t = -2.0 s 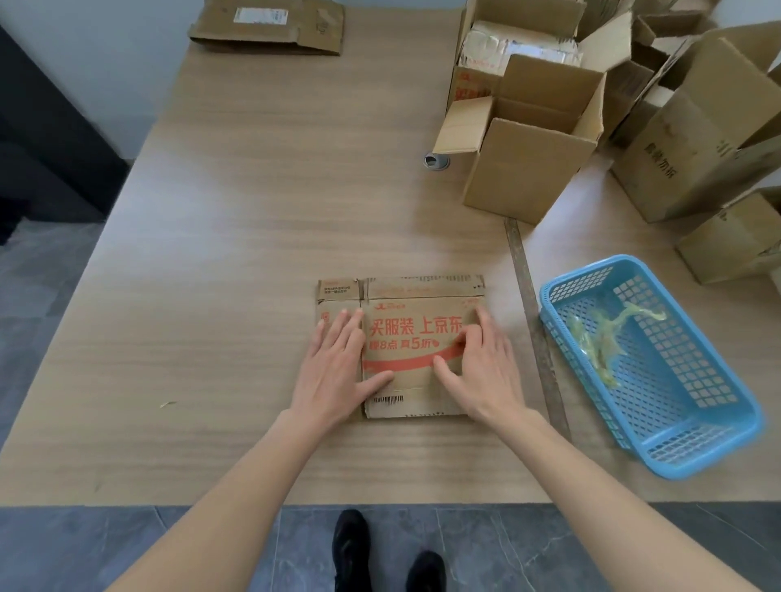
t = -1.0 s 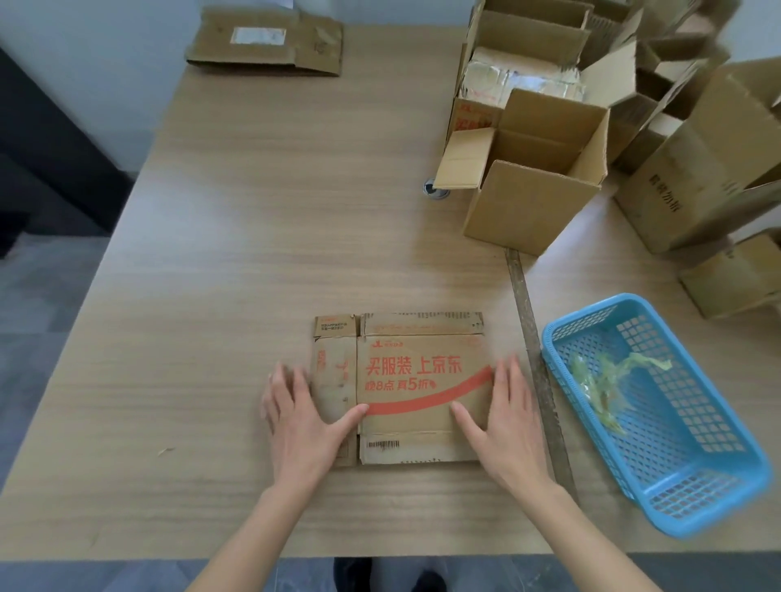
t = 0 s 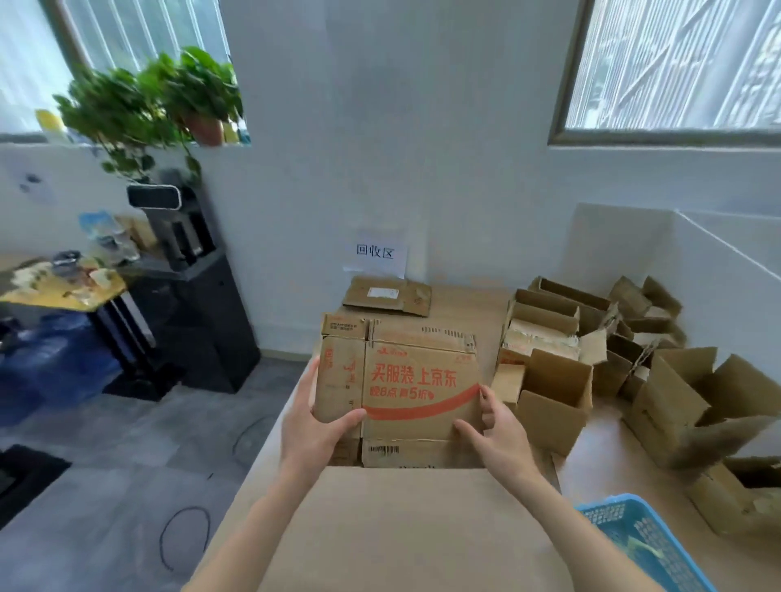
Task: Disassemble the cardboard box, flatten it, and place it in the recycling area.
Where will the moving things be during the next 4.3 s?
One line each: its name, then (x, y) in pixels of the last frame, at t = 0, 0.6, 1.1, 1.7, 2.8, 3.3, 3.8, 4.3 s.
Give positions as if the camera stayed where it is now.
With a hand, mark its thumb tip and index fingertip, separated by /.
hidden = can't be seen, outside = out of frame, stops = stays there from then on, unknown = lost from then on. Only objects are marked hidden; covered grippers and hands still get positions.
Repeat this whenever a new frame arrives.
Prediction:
flattened cardboard box with red print: (399, 393) (104, 265) outside (188, 245) (332, 244) (382, 288) (382, 309) (381, 293)
left hand: (366, 415)/(324, 357) (30, 289)/outside outside (153, 244)/(127, 208) (298, 228)/(292, 209) (358, 274)/(353, 259) (365, 295)/(360, 286) (365, 271)/(365, 262)
right hand: (455, 422)/(481, 384) (218, 289)/(252, 248) (118, 290)/(142, 253) (236, 261)/(254, 237) (338, 245)/(361, 238) (390, 283)/(408, 275) (393, 299)/(408, 292) (392, 278)/(405, 270)

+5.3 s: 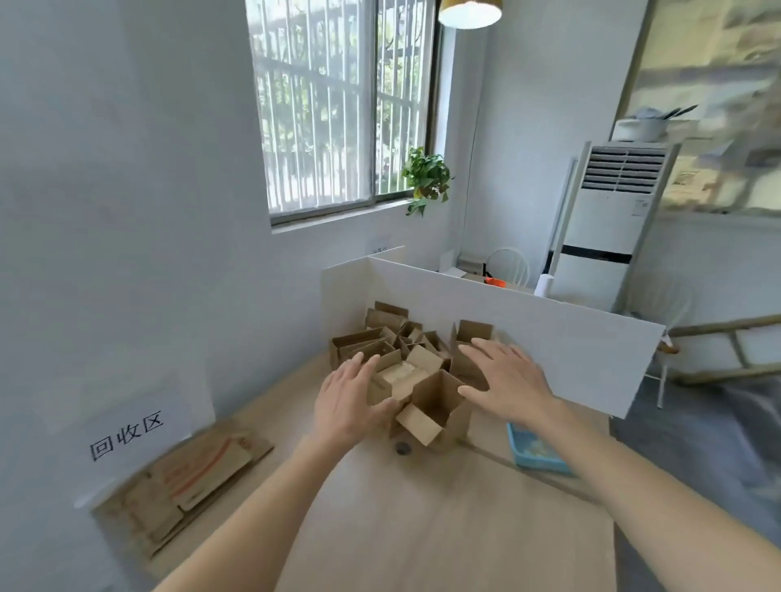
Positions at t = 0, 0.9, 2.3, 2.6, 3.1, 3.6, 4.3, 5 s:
small plain brown cardboard box: (433, 411) (433, 411) (433, 411) (439, 413) (445, 410) (469, 407) (506, 413) (540, 504)
left hand: (399, 393)/(377, 348) (621, 400)/(582, 364) (463, 426)/(433, 424) (453, 433)/(423, 431) (461, 424)/(432, 418) (495, 431)/(461, 416) (558, 422)/(504, 418) (565, 492)/(512, 493)
right hand: (458, 382)/(460, 340) (672, 399)/(663, 364) (484, 413)/(469, 397) (472, 413)/(458, 404) (475, 406)/(459, 405) (499, 403)/(484, 395) (553, 432)/(523, 399) (556, 476)/(540, 473)

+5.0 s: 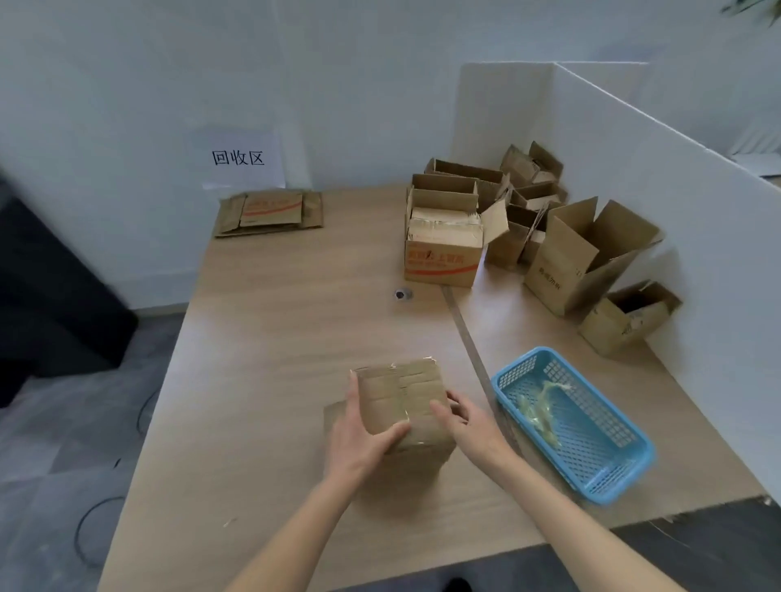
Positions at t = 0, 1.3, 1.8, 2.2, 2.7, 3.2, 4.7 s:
small plain brown cardboard box: (399, 413) (407, 425) (407, 428) (408, 427) (409, 427) (419, 432) (423, 425)
strip of clear packing tape: (402, 393) (410, 423) (410, 427) (413, 429) (424, 434) (437, 426) (427, 425)
left hand: (413, 422)/(352, 365) (435, 454)/(394, 382) (434, 453)/(394, 382) (434, 454)/(395, 383) (435, 455)/(395, 383) (430, 429)/(392, 393) (435, 450)/(395, 393)
right hand: (430, 404)/(434, 392) (459, 443)/(456, 437) (461, 436)/(458, 443) (460, 439)/(458, 442) (469, 435)/(466, 438) (469, 413)/(477, 420) (446, 442)/(446, 441)

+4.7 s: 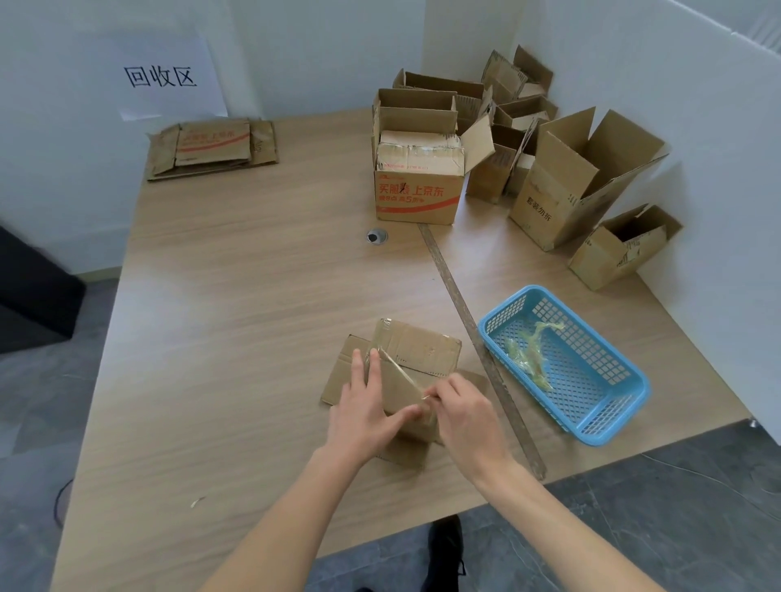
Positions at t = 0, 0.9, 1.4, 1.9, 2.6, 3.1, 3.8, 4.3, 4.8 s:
small plain brown cardboard box: (405, 381) (414, 385) (409, 391) (414, 390) (422, 394) (427, 396) (431, 413) (392, 386) (388, 384)
strip of clear packing tape: (409, 381) (414, 374) (421, 399) (419, 389) (414, 358) (424, 341) (431, 350) (421, 349) (434, 357)
left hand: (420, 406)/(372, 346) (429, 409)/(387, 341) (421, 414)/(388, 344) (424, 417)/(384, 354) (408, 410)/(381, 347) (405, 416)/(382, 354) (394, 419)/(404, 351) (451, 383)/(386, 337) (443, 412)/(393, 337)
right hand: (432, 398)/(431, 396) (427, 401)/(436, 399) (416, 384)/(423, 383) (419, 401)/(417, 377) (416, 425)/(421, 415) (431, 313)/(433, 314) (433, 333)/(440, 333) (436, 335)/(441, 337) (491, 275)/(491, 271)

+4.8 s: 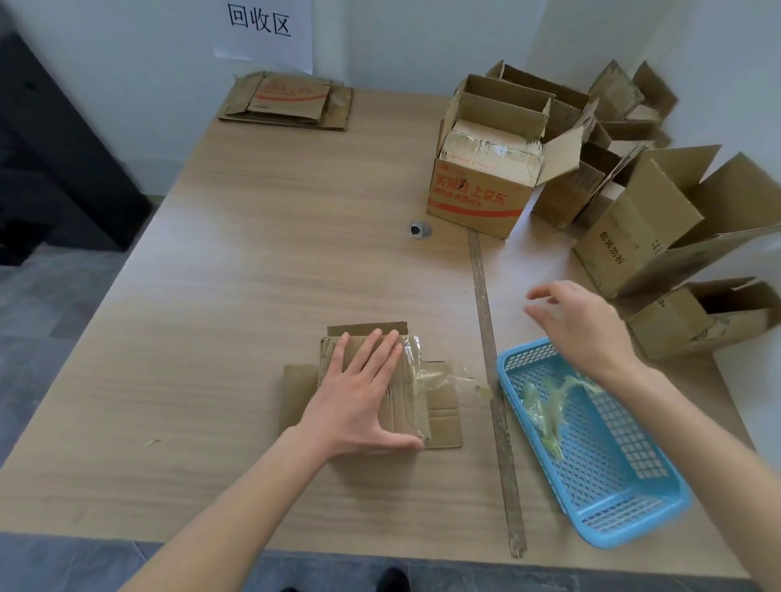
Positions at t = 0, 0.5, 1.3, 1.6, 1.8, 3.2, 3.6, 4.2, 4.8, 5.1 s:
small plain brown cardboard box: (373, 391) (367, 383) (361, 373) (358, 374) (356, 376) (363, 385) (365, 382) (365, 384) (373, 383) (382, 386)
strip of clear packing tape: (433, 378) (421, 365) (417, 353) (414, 357) (411, 357) (410, 357) (410, 355) (408, 333) (531, 358) (542, 403)
left hand: (423, 443)/(397, 341) (408, 441)/(401, 329) (400, 420)/(386, 311) (392, 423)/(387, 314) (391, 423)/(385, 315) (383, 436)/(399, 332) (389, 440)/(397, 338) (388, 445)/(399, 349) (402, 440)/(406, 345) (414, 439)/(414, 343)
right hand: (529, 306)/(531, 302) (409, 433)/(410, 425) (463, 436)/(473, 424) (376, 411)/(411, 403) (399, 405)/(410, 407) (419, 356)/(420, 344) (425, 366)/(426, 367) (410, 343)/(411, 325) (550, 364)/(551, 359) (542, 429)/(536, 419)

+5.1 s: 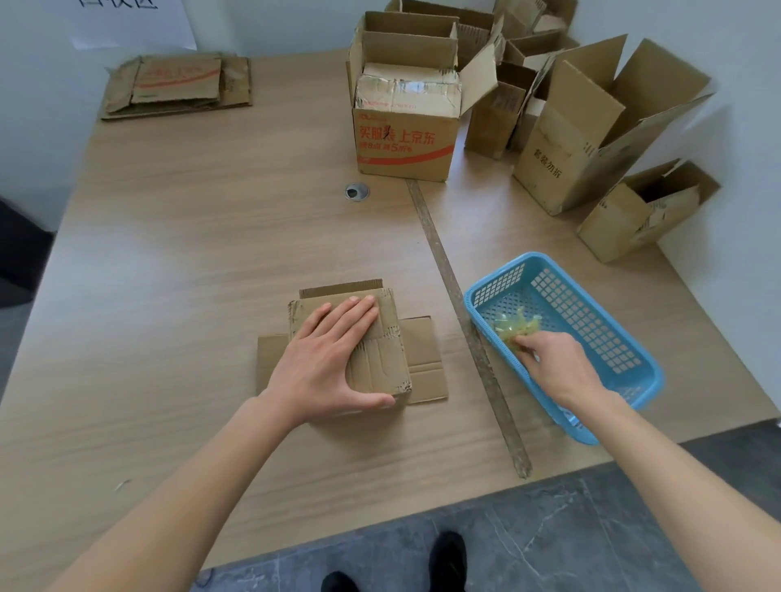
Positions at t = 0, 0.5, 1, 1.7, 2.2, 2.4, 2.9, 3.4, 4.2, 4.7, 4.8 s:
small plain brown cardboard box: (350, 353) (354, 351) (352, 351) (340, 361) (341, 378) (332, 382) (344, 357) (329, 268) (344, 364) stops
left hand: (396, 395)/(374, 301) (398, 393)/(374, 302) (399, 395)/(374, 301) (332, 337)/(315, 305) (343, 385)/(309, 298) (327, 384)/(283, 294) (272, 370)/(279, 340) (255, 301)/(263, 282) (327, 435)/(324, 387) (336, 381)/(317, 363) (335, 379)/(312, 345)
right hand: (519, 353)/(512, 345) (531, 349)/(536, 351) (453, 330)/(454, 311) (375, 381)/(393, 403) (332, 401)/(389, 294) (318, 393)/(381, 279) (420, 354)/(419, 347) (425, 217)/(400, 225) (418, 355)/(425, 321) (379, 363)/(397, 321) (379, 364)/(397, 320)

